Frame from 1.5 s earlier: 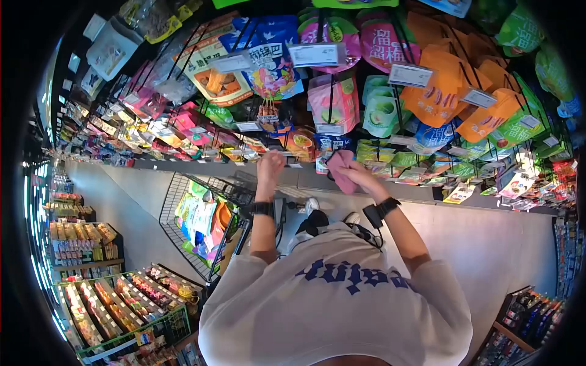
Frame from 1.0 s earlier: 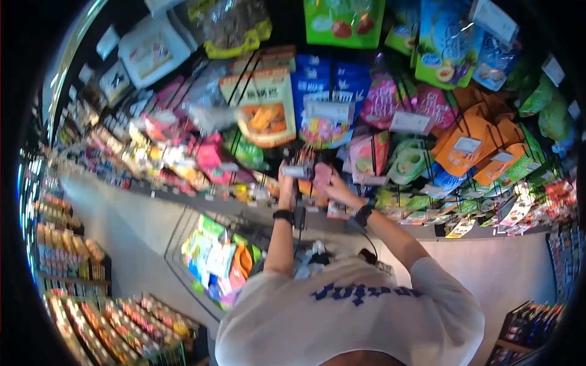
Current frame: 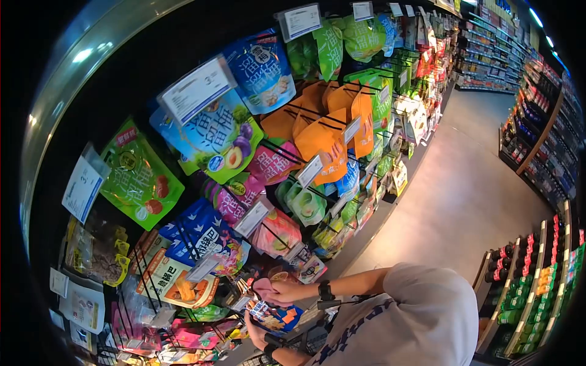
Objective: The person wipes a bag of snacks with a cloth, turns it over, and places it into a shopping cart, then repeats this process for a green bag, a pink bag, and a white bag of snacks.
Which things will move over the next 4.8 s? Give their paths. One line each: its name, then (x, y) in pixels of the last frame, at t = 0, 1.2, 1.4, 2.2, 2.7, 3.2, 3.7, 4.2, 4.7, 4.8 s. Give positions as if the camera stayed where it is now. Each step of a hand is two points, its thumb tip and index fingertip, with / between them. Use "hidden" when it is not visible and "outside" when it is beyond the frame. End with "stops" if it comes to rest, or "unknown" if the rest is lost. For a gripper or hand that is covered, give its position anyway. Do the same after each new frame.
pink and grey cloth: (266, 290) (293, 320) (278, 333) (380, 223) (418, 185) (420, 191) (398, 214) (384, 258) (386, 332) (387, 337)
black and blue snack bag: (267, 308) (300, 331) (301, 346) (334, 328) (401, 280) (406, 289) (359, 343) (357, 354) (380, 334) (381, 332)
left hand: (247, 312)/(257, 307) (300, 330)/(290, 326) (294, 350)/(285, 343) (315, 347)/(311, 334) (387, 292)/(385, 282) (394, 300)/(392, 290) (334, 363)/(332, 353) outside/(333, 359) (368, 343)/(360, 330) (372, 344)/(361, 330)
right hand: (270, 296)/(277, 296) (310, 321)/(295, 317) (291, 331)/(281, 330) (389, 211)/(381, 210) (427, 180)/(424, 177) (429, 182)/(427, 179) (415, 207)/(399, 205) (398, 246)/(385, 254) (398, 331)/(384, 332) (402, 334)/(386, 339)

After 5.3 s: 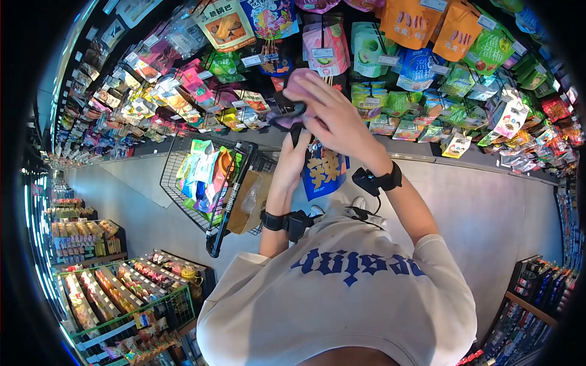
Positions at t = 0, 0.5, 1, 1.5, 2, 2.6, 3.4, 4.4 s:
pink and grey cloth: (295, 97) (303, 96) (295, 143) (308, 119) (302, 133) (346, 129) (359, 125) (362, 121)
black and blue snack bag: (316, 146) (317, 145) (287, 115) (277, 117) (269, 119) (282, 119) (312, 109) (314, 94)
left hand: (307, 129)/(312, 123) (307, 130)/(310, 120) (269, 115)/(281, 110) (249, 114)/(259, 104) (242, 121)/(254, 110) (242, 114)/(258, 102) (295, 114)/(314, 134) (309, 129)/(299, 105)
right hand: (312, 118)/(294, 97) (319, 113)/(303, 92) (307, 162)/(300, 152) (317, 140)/(309, 122) (310, 153)/(296, 135) (342, 112)/(338, 119) (350, 114)/(346, 118) (354, 113)/(353, 120)

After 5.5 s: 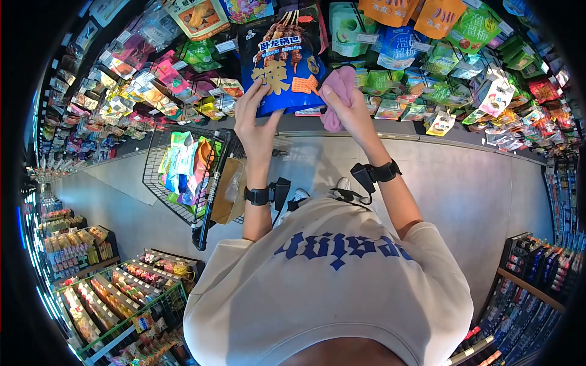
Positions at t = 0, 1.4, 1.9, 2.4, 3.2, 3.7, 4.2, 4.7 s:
pink and grey cloth: (337, 94) (310, 89) (288, 90) (296, 78) (290, 69) (300, 79) (320, 78) (278, 101)
black and blue snack bag: (282, 60) (260, 77) (266, 84) (293, 101) (303, 115) (291, 101) (285, 97) (274, 97)
left hand: (282, 108)/(269, 85) (271, 95)/(274, 85) (248, 96)/(273, 82) (269, 97)/(287, 86) (298, 105)/(297, 86) (275, 95)/(258, 72) (258, 100)/(253, 82) (249, 101)/(247, 87)
right hand: (326, 90)/(328, 96) (303, 104)/(307, 79) (288, 119)/(283, 90) (298, 104)/(292, 80) (296, 93)/(294, 64) (302, 103)/(296, 79) (318, 89)/(311, 71) (278, 129)/(277, 104)

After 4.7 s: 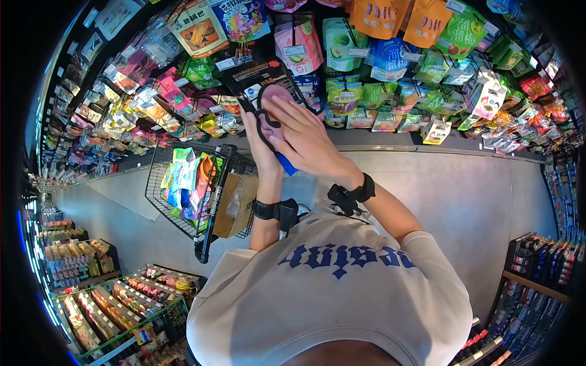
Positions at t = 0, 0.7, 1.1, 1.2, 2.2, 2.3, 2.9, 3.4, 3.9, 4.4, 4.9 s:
pink and grey cloth: (275, 114) (275, 128) (298, 126) (298, 132) (217, 163) (211, 167) (209, 160) (263, 130) (283, 112) (270, 125) (230, 130)
black and blue snack bag: (272, 112) (259, 110) (248, 121) (247, 122) (204, 136) (202, 137) (216, 133) (234, 129) (238, 113) (234, 131) (199, 159)
left hand: (249, 115)/(247, 102) (232, 119)/(239, 107) (215, 127)/(222, 114) (210, 130)/(218, 117) (184, 152)/(200, 131) (184, 155)/(200, 134) (194, 157)/(215, 140) (192, 138)/(216, 120) (240, 112)/(241, 109) (228, 126)/(232, 122) (178, 161)/(181, 157)
right hand: (276, 140)/(274, 117) (279, 149)/(271, 126) (292, 122)/(289, 124) (290, 125)/(288, 131) (225, 160)/(219, 152) (219, 163)/(212, 158) (214, 158)/(203, 145) (255, 114)/(257, 114) (280, 92)/(273, 95) (260, 108)/(254, 105) (227, 109)/(223, 110)

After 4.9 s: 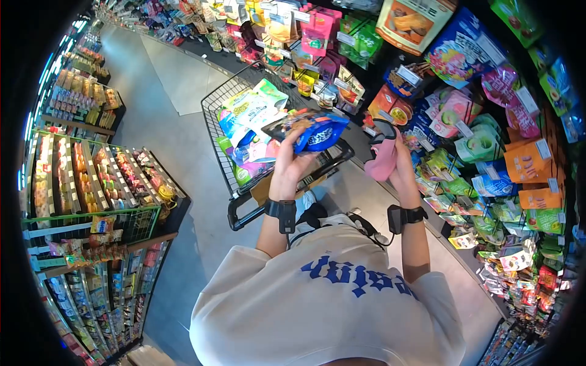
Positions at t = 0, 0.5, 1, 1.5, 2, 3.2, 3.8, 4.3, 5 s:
pink and grey cloth: (381, 153) (367, 151) (361, 153) (393, 170) (399, 181) (290, 138) (282, 134) (256, 153) (327, 160)
black and blue snack bag: (307, 130) (250, 141) (254, 139) (254, 139) (254, 139) (254, 139) (252, 140) (240, 122) (280, 122)
left hand: (301, 128)/(304, 124) (252, 139)/(241, 138) (353, 155)/(352, 142) (376, 155)/(380, 148) (397, 169)/(391, 164) (250, 146)/(256, 147) (256, 134)/(261, 137) (232, 128)/(234, 123) (250, 153)/(261, 131)
right hand: (397, 135)/(387, 126) (378, 138)/(370, 134) (377, 150)/(373, 143) (407, 178)/(416, 151) (400, 186)/(402, 175) (293, 125)/(286, 131) (277, 129)/(279, 125) (258, 138)/(253, 135) (322, 147)/(322, 134)

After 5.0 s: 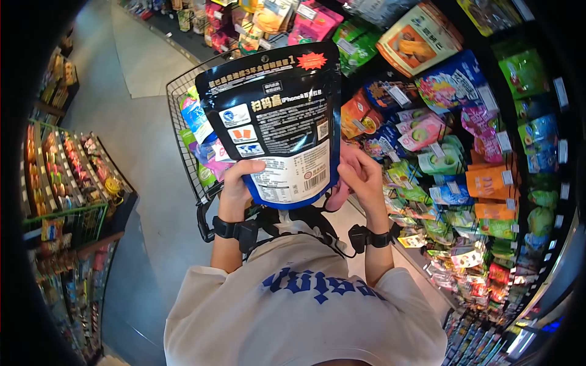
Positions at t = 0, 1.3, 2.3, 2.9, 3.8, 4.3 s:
pink and grey cloth: (343, 180) (433, 199) (431, 206) (429, 205) (417, 203) (402, 167)
black and blue snack bag: (275, 126) (392, 150) (396, 166) (399, 167) (395, 152) (364, 131)
left hand: (257, 165)/(267, 138) (384, 139)/(385, 130) (379, 146)/(380, 136) (373, 140)/(376, 133) (361, 137)/(367, 129) (349, 138)/(352, 133)
right hand: (340, 167)/(337, 152) (430, 198)/(431, 178) (426, 206)/(429, 186) (424, 204)/(428, 183) (417, 193)/(414, 174) (405, 164)/(407, 154)

